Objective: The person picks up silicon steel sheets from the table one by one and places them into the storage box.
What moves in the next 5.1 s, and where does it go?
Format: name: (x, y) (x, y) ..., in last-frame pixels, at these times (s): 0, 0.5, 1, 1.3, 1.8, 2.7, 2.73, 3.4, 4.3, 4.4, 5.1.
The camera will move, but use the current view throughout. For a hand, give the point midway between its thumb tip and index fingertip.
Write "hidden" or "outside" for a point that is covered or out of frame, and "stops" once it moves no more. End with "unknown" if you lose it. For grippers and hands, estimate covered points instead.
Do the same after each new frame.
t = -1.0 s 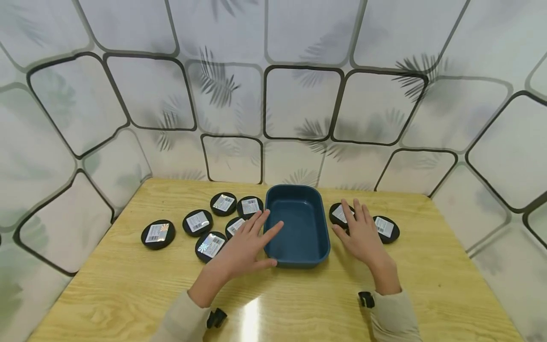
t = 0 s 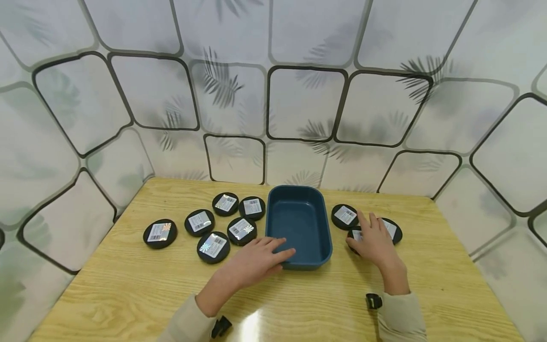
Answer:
right hand: (352, 225) (354, 233) (353, 237) (352, 238) (354, 240) (355, 240) (355, 240) (355, 242) (356, 243) (356, 243) (352, 236)

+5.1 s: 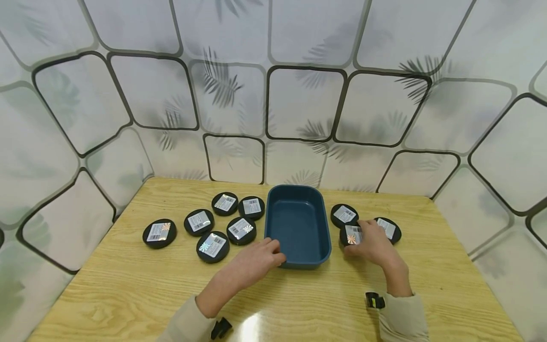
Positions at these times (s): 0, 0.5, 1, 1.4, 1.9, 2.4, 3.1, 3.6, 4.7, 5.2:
black round disc with barcode label: (353, 236) (352, 231) (348, 228) (345, 228) (340, 227) (339, 227) (331, 223) (325, 222) (307, 230) (304, 234)
right hand: (351, 236) (350, 230) (346, 227) (343, 226) (338, 226) (336, 225) (330, 222) (322, 222) (304, 231) (302, 234)

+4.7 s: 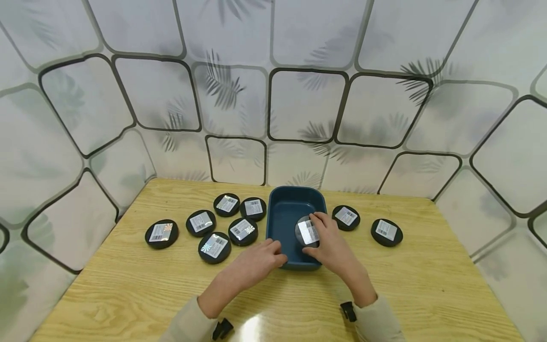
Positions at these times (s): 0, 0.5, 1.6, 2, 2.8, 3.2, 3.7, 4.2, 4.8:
black round disc with barcode label: (309, 231) (305, 235) (300, 239) (300, 240) (299, 242) (299, 243) stops
right hand: (306, 232) (303, 235) (298, 239) (297, 241) (297, 243) stops

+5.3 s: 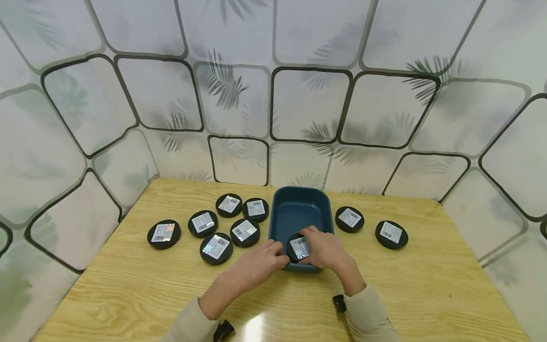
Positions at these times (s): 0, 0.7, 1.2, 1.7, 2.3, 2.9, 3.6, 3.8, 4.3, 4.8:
right hand: (298, 248) (298, 248) (297, 246) (297, 245) (294, 249) (290, 248) (291, 242) stops

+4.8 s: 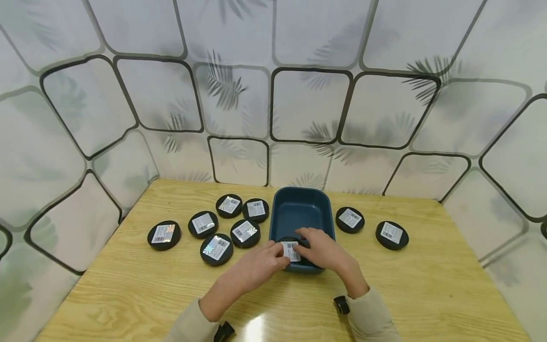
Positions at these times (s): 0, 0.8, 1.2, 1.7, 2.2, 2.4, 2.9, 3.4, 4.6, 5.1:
right hand: (293, 239) (299, 242) (301, 239) (308, 226) (327, 213) (335, 212) (342, 212) (340, 215) (337, 216) (338, 219)

